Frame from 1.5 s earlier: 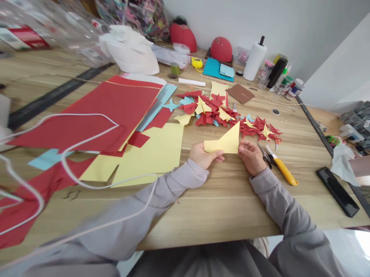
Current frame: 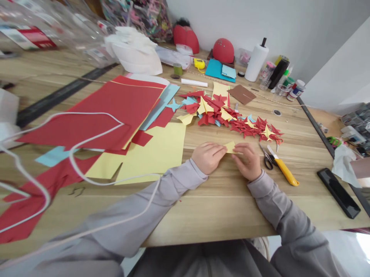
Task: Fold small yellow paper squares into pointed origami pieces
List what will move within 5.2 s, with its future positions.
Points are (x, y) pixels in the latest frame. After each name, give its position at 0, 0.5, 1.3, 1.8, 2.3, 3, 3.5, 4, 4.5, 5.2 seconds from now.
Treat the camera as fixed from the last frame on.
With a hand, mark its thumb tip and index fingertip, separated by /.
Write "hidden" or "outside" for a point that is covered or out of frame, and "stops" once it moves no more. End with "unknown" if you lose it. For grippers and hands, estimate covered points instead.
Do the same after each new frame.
left hand: (223, 154)/(229, 152) (228, 160)/(230, 161) (212, 144)/(216, 142) (222, 153)/(227, 152) (224, 156)/(226, 156) (219, 152)/(222, 152) (227, 160)/(227, 159) (215, 149)/(218, 150) (215, 149)/(220, 145) (221, 155)/(224, 155)
right hand: (234, 155)/(232, 151) (232, 159)/(227, 159) (239, 153)/(235, 155) (235, 154)/(232, 155) (229, 158)/(227, 157) (239, 153)/(237, 151) (230, 159)/(226, 160) (242, 152)/(237, 152) (240, 152)/(235, 153) (236, 155)/(231, 152)

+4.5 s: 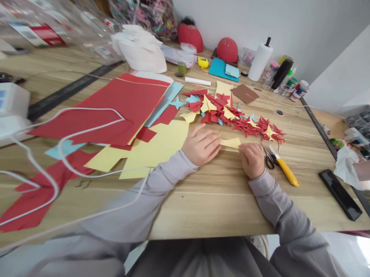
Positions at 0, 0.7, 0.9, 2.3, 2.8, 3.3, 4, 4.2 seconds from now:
folded yellow paper: (231, 142) (229, 144) (229, 144) (232, 153) (230, 152) (230, 151) (227, 145) (225, 142)
left hand: (218, 147)/(223, 143) (223, 153)/(226, 153) (223, 153)/(226, 153) (220, 151)/(228, 148) (220, 139)/(217, 137) (217, 134)/(216, 138) (233, 154)/(232, 151) (230, 149)/(229, 146)
right hand: (242, 151)/(237, 152) (238, 154)/(233, 151) (239, 151)/(236, 149) (242, 155)/(235, 153) (242, 157)/(235, 154) (242, 155)/(234, 153) (242, 154)/(238, 146) (235, 157)/(235, 145)

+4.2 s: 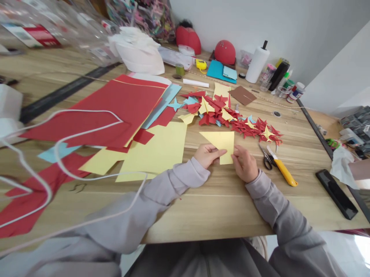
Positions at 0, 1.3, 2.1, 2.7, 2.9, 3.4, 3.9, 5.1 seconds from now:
folded yellow paper: (223, 143) (223, 147) (219, 141) (216, 138) (215, 136) (204, 129) (202, 127) (208, 135)
yellow utility knife: (283, 169) (283, 169) (283, 169) (274, 156) (277, 161) (241, 150) (232, 147) (232, 149)
left hand: (228, 151)/(227, 147) (209, 130)/(209, 135) (227, 148)/(225, 147) (225, 146)/(224, 144) (224, 146)/(222, 142) (213, 135)/(212, 132) (214, 132)/(212, 131) (224, 140)/(224, 144)
right hand: (234, 158)/(233, 146) (227, 159)/(233, 146) (235, 154)/(235, 152) (275, 160)/(277, 153) (281, 166)/(283, 161) (247, 159)/(242, 149) (241, 158)/(234, 149) (237, 156)/(233, 145)

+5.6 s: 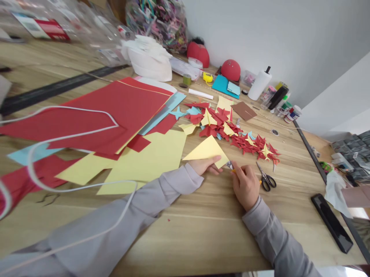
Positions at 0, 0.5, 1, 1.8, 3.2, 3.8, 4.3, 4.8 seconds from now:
left hand: (223, 157)/(224, 160) (223, 158)/(223, 161) (223, 160)/(221, 167) (224, 157)/(221, 159) (225, 160)/(224, 164) (223, 156)/(222, 157) stops

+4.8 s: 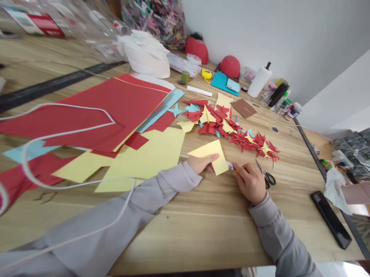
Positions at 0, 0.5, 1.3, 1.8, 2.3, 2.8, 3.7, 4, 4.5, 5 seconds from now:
folded yellow paper: (212, 152) (213, 153) (213, 154) (214, 154) (216, 155) (216, 155) (217, 166) (217, 170) stops
yellow utility knife: (235, 170) (236, 169) (236, 168) (235, 169) (234, 170) (236, 168) (248, 166) (243, 168) stops

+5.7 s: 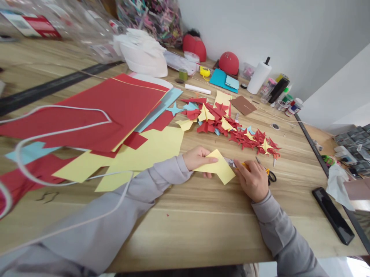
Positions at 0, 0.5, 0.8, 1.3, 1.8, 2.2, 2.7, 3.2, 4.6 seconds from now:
folded yellow paper: (218, 166) (218, 168) (219, 168) (218, 170) (219, 172) (218, 171) (220, 164) (222, 161) (225, 153)
yellow utility knife: (244, 165) (243, 165) (243, 165) (242, 165) (241, 166) (244, 163) (265, 167) (271, 174) (278, 186)
left hand: (222, 162)/(219, 167) (223, 163)/(220, 168) (223, 164)/(219, 169) (223, 167)/(220, 172) (223, 169)/(220, 174) (223, 169)/(220, 172) (220, 168)/(220, 166) (220, 166)/(220, 160) (160, 142)/(158, 148)
right hand: (237, 170)/(235, 160) (236, 170)/(233, 160) (237, 170)/(234, 160) (236, 171)/(233, 161) (236, 170)/(233, 160) (243, 166)/(243, 155) (263, 167)/(263, 162) (269, 172)/(269, 173) (242, 162)/(240, 164)

